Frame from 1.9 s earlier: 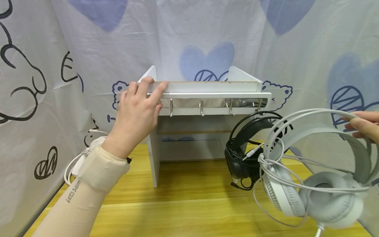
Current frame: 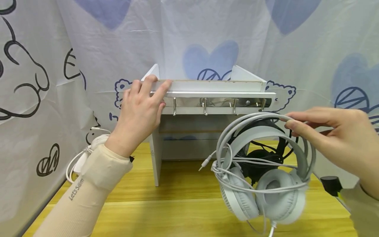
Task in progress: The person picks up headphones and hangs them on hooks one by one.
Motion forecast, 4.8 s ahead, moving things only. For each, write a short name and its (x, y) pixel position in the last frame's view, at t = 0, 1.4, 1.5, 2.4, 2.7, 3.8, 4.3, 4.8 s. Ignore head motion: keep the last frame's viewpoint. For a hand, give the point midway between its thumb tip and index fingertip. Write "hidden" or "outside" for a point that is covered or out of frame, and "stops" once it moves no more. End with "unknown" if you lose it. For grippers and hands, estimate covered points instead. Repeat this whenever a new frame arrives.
gray headset: (265, 169) (220, 174) (216, 174) (203, 168) (201, 164) (199, 154) (197, 149) (199, 148)
right hand: (281, 121) (235, 127) (233, 127) (218, 126) (216, 124) (213, 118) stops

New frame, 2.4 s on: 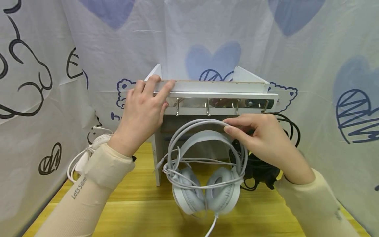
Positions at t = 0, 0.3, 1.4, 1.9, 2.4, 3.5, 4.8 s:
gray headset: (206, 169) (204, 165) (202, 155) (200, 149) stops
left hand: (170, 94) (170, 94) (170, 94) (171, 94) (172, 94) (174, 110) (174, 147)
right hand: (221, 126) (219, 125) (216, 118) (214, 119) (214, 119) (217, 124) (216, 133)

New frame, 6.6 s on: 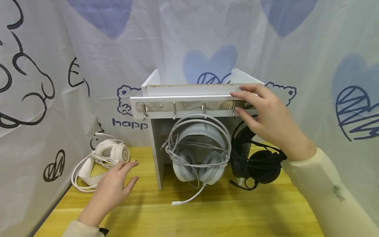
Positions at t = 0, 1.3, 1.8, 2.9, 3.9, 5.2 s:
left hand: (140, 168) (128, 168) (126, 168) (104, 172) (97, 179) (79, 192)
right hand: (231, 103) (233, 95) stops

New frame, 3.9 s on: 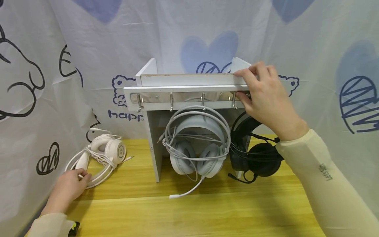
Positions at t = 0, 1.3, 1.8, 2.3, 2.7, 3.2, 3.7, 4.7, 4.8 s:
white headset: (98, 159) (98, 164) (99, 167) (101, 170) (102, 173) (104, 175) (106, 174) (110, 171) (110, 171)
left hand: (94, 173) (75, 185) unknown

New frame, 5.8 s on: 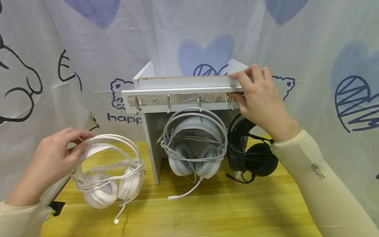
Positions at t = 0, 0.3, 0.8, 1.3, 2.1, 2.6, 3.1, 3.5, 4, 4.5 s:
white headset: (109, 172) (110, 172) (115, 167) (119, 159) (125, 148) (130, 150) stops
left hand: (96, 139) (98, 137) (101, 130) (104, 121) (109, 111) (114, 114) (115, 116) (114, 122) (109, 131) (114, 152)
right hand: (228, 88) (229, 88) (229, 88) (229, 88) (229, 88) (229, 88) (229, 88) (229, 88) (231, 97) (233, 122)

